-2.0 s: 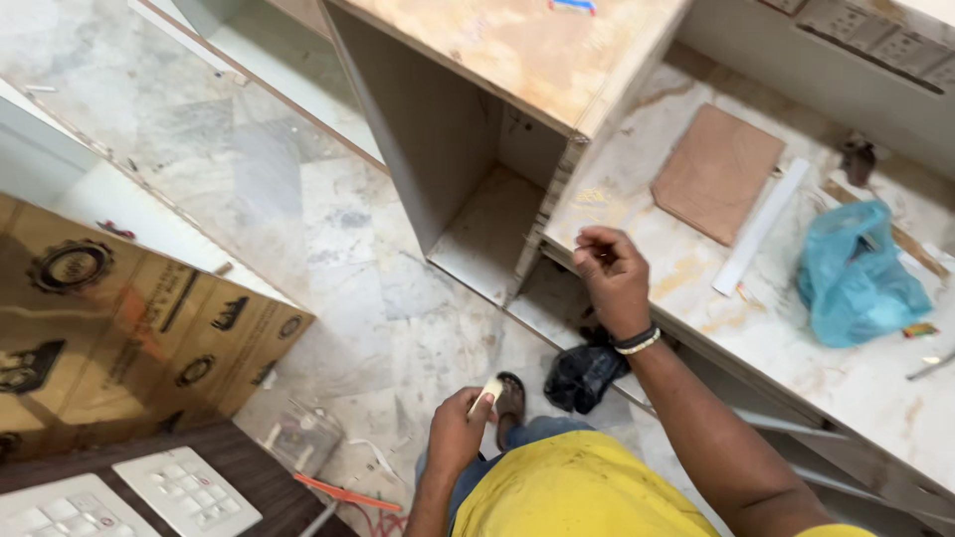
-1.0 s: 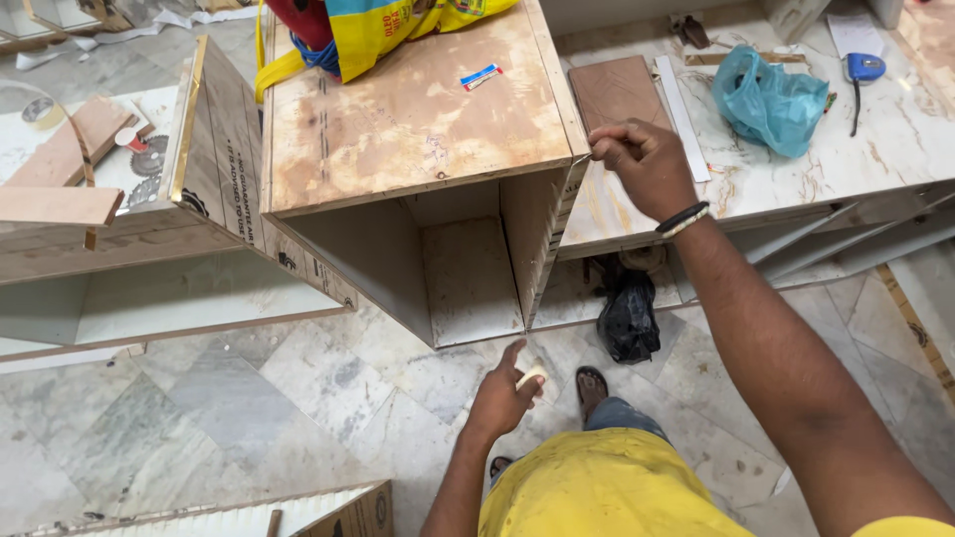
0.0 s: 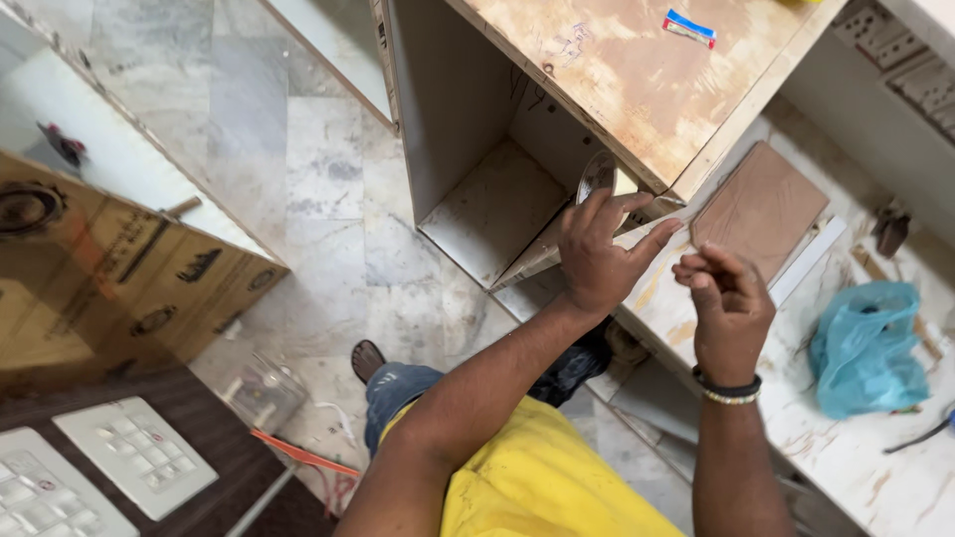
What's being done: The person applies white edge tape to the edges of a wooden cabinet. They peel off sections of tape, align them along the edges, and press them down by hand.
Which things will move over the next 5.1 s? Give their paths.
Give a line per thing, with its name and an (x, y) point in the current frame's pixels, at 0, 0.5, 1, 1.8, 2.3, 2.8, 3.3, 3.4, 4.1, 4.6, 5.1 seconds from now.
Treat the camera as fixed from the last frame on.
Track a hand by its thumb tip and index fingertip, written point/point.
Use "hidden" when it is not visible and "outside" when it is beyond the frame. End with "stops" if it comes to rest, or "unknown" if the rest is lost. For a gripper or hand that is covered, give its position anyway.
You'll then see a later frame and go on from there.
roll of masking tape: (597, 179) (610, 172) (544, 274) (277, 88) (179, 115) (159, 70) (125, 94) (130, 108) (137, 124) (159, 116) outside
white edge banding strip: hidden hidden hidden hidden hidden hidden hidden hidden (143, 124) (112, 28) outside
left hand: (674, 224)/(645, 197) (674, 215)/(654, 196) (579, 291)/(564, 272) (265, 90)/(314, 88) (144, 94)/(153, 109) (140, 69)/(147, 75) (136, 89)/(140, 93) (137, 102)/(141, 105) (142, 123)/(140, 124) (162, 113)/(162, 115) unknown
right hand: (699, 272)/(709, 248) (671, 297)/(674, 285) (562, 336)/(559, 333) (357, 204)/(357, 208) (212, 133)/(200, 112) (176, 36)/(183, 44) (162, 100)/(165, 102) (171, 135)/(174, 137) (171, 155)/(177, 158) (168, 45)/(173, 51) outside

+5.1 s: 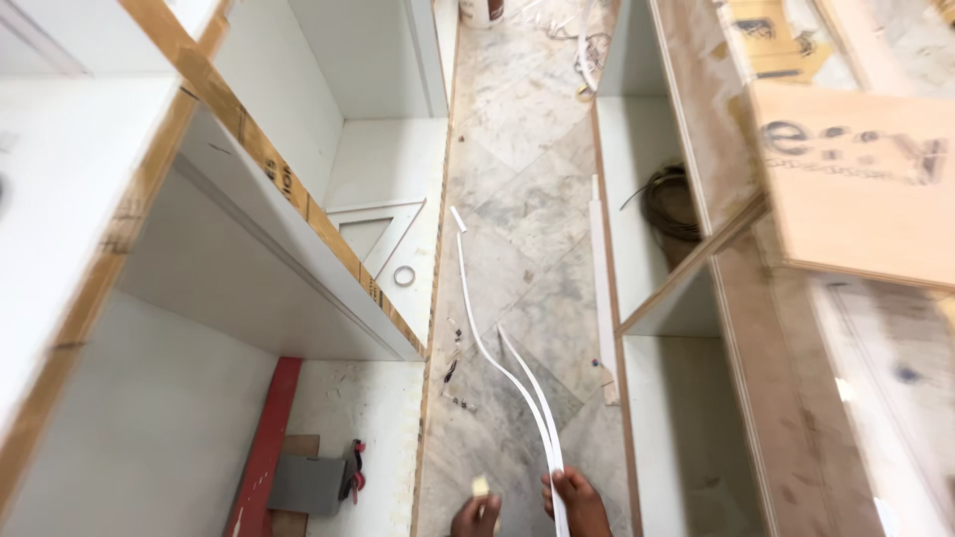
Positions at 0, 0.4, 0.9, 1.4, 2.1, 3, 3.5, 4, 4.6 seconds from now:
roll of masking tape: outside (570, 480) (556, 519) (501, 370) (447, 229) (472, 395) (474, 367) (515, 424) outside
white edge banding strip with printed back: (518, 385) outside outside (513, 476) (470, 240) (527, 513) (548, 502) outside outside
white edge banding strip: (540, 395) (585, 439) (587, 464) (631, 477) (642, 419) (590, 494) (626, 363) (591, 383) (591, 383)
right hand: (554, 476)/(545, 483) (610, 528)/(596, 526) outside outside/(629, 519) (657, 526)/(649, 493) outside (675, 474)/(663, 441) outside/(677, 534) outside

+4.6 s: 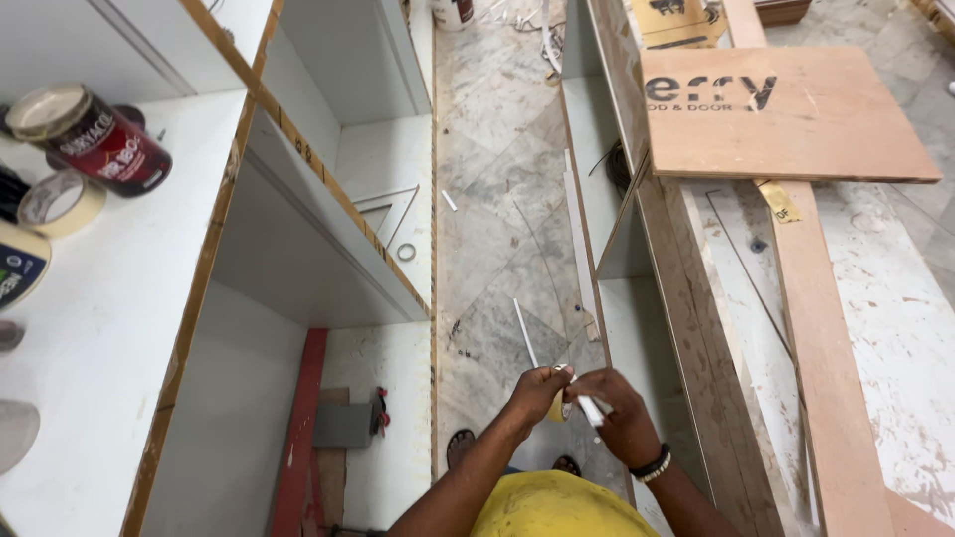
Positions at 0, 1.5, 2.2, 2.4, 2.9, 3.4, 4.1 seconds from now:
roll of masking tape: (557, 403) (654, 480) outside outside hidden hidden hidden
white edge banding strip with printed back: (567, 385) (690, 413) outside outside outside outside outside
left hand: (568, 372)/(569, 392) (651, 421)/(648, 437) outside outside outside outside outside
right hand: (578, 404)/(571, 387) (677, 487)/(678, 485) outside outside unknown

